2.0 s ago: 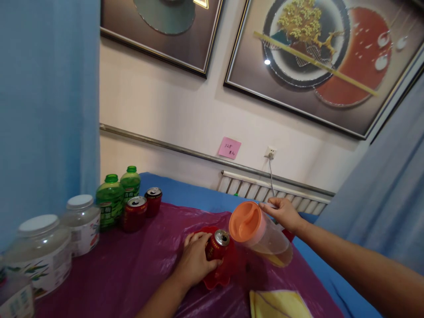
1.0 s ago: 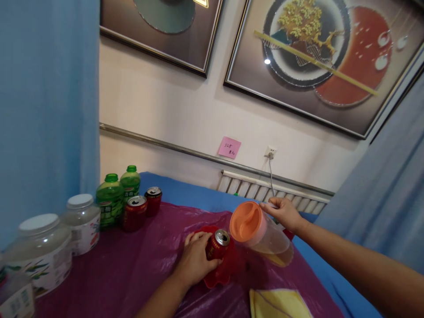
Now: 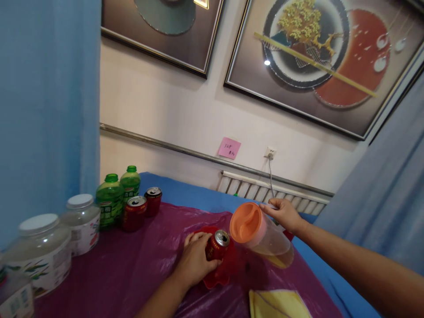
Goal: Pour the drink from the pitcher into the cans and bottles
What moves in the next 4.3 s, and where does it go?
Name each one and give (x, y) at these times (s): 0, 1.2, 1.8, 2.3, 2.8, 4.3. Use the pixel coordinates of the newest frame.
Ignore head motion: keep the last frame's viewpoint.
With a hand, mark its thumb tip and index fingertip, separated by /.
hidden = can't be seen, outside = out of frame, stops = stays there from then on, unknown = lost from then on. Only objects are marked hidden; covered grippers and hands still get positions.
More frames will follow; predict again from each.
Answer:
right hand: (259, 205)/(277, 212) (260, 206)/(278, 213) (260, 207)/(277, 214) (259, 207)/(277, 213) (259, 207)/(276, 214) (258, 211)/(274, 220)

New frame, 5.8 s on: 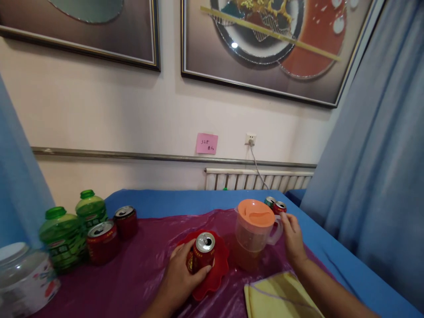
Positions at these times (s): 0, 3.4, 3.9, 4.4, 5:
red drink can: (203, 254) (290, 230) stops
red drink can: (103, 243) (103, 243) (95, 256) (184, 221) (211, 256)
right hand: (284, 215)/(283, 219) (118, 311)/(118, 273) (77, 263)/(97, 241) (181, 237)/(190, 207) (216, 272)/(210, 226)

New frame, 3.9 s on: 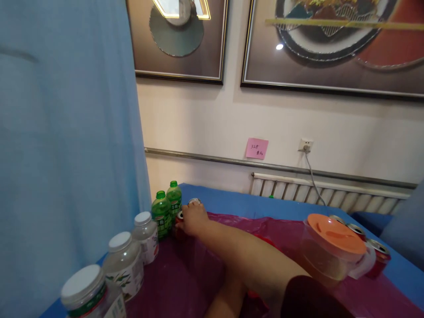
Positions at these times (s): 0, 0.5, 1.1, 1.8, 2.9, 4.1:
clear pitcher with orange lid: (333, 250) (333, 250) (333, 250) (333, 250) (320, 236) (312, 234)
red drink can: (181, 225) (260, 213) (281, 254) (279, 256) (263, 244) (265, 248)
right hand: (173, 227)/(182, 214) (258, 226)/(268, 201) (291, 271)/(280, 224) (286, 277)/(286, 238) (347, 208)/(356, 228) (309, 202)/(335, 211)

